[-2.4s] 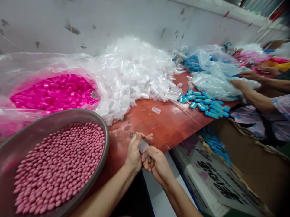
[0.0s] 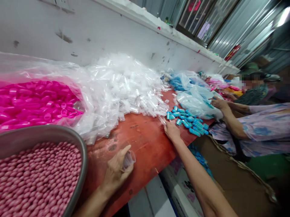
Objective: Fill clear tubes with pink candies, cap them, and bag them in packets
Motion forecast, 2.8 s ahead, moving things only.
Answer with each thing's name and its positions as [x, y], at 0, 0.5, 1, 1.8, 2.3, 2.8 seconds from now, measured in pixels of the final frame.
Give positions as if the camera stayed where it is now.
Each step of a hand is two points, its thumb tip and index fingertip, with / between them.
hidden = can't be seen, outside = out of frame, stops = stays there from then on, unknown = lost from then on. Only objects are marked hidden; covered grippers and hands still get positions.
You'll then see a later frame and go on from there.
bunch of clear plastic tubes: [129, 160] [121, 160] [123, 177] [118, 200] [112, 191] [109, 190]
clear plastic tube: [163, 121] [145, 145] [131, 176] hidden hidden hidden
left hand: [129, 162]/[129, 147] [128, 162]/[121, 145] [132, 190]/[122, 154] [100, 172]/[114, 154] outside/[112, 168] outside/[115, 169]
right hand: [164, 125]/[164, 122] [144, 147]/[145, 142] [133, 188]/[127, 167] outside/[116, 174] [106, 212]/[115, 170] [102, 216]/[111, 173]

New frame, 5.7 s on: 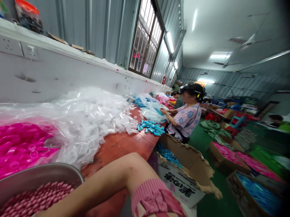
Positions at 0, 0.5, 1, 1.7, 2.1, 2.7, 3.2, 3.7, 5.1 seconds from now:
pink plastic cap: hidden hidden hidden hidden hidden hidden hidden [37, 150] outside

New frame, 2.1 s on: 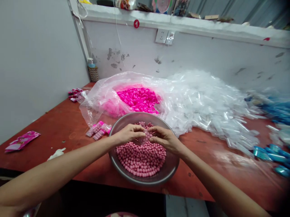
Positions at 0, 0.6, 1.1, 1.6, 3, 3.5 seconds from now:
bunch of clear plastic tubes: [146, 135] [147, 139] [142, 127] [136, 123] [136, 128] [139, 125]
pink plastic cap: hidden hidden hidden [151, 106] [144, 128] [145, 121]
left hand: [147, 135]/[148, 136] [146, 139]/[149, 140] [143, 129]/[147, 130] [132, 114]/[140, 119] [136, 127]/[141, 124] [138, 124]/[142, 122]
right hand: [150, 139]/[148, 133] [149, 146]/[150, 143] [152, 104]/[153, 106] [149, 106]/[152, 105] [144, 134]/[142, 130] [147, 125]/[146, 119]

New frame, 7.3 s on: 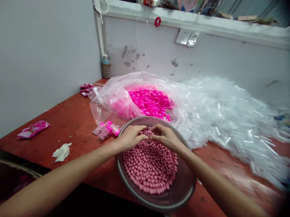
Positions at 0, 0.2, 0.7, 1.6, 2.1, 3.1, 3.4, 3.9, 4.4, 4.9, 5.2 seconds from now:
pink plastic caps: hidden hidden hidden [171, 109] [155, 138] [155, 133] [151, 134] [152, 135] [153, 137] [149, 134] [127, 116]
left hand: [149, 136]/[151, 131] [151, 138]/[154, 136] [150, 133]/[152, 130] [148, 128]/[151, 128] [146, 128]/[148, 125] [149, 135]/[154, 132] [150, 136]/[155, 131] [149, 136]/[153, 131] [148, 138]/[153, 132] [147, 135]/[152, 129] [124, 120]/[124, 113]
right hand: [151, 137]/[151, 133] [153, 140]/[151, 133] [163, 141]/[161, 138] [169, 112]/[167, 111] [153, 130]/[148, 122] [159, 137]/[155, 128] [157, 138]/[151, 129] [156, 141]/[151, 130] [160, 132]/[153, 129] [150, 130]/[146, 127] [152, 129]/[152, 127]

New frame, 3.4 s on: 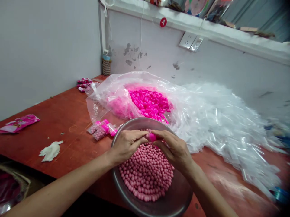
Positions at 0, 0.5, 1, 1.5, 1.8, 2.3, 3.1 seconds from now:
bunch of clear plastic tubes: [147, 136] [147, 136] [148, 137] [148, 137] [148, 137] [145, 135] [154, 146]
pink plastic caps: [152, 137] [152, 138] [154, 141] [149, 137] [126, 116] hidden hidden
left hand: [150, 140]/[156, 134] [149, 139]/[154, 134] [148, 141]/[154, 135] [147, 138]/[153, 132] [123, 120]/[124, 113] [130, 127]/[133, 117] [151, 144]/[154, 139]
right hand: [157, 142]/[152, 132] [156, 145]/[152, 133] [161, 137]/[154, 132] [151, 133]/[146, 129] [152, 131]/[151, 130] [147, 135]/[147, 129] [158, 155]/[158, 153]

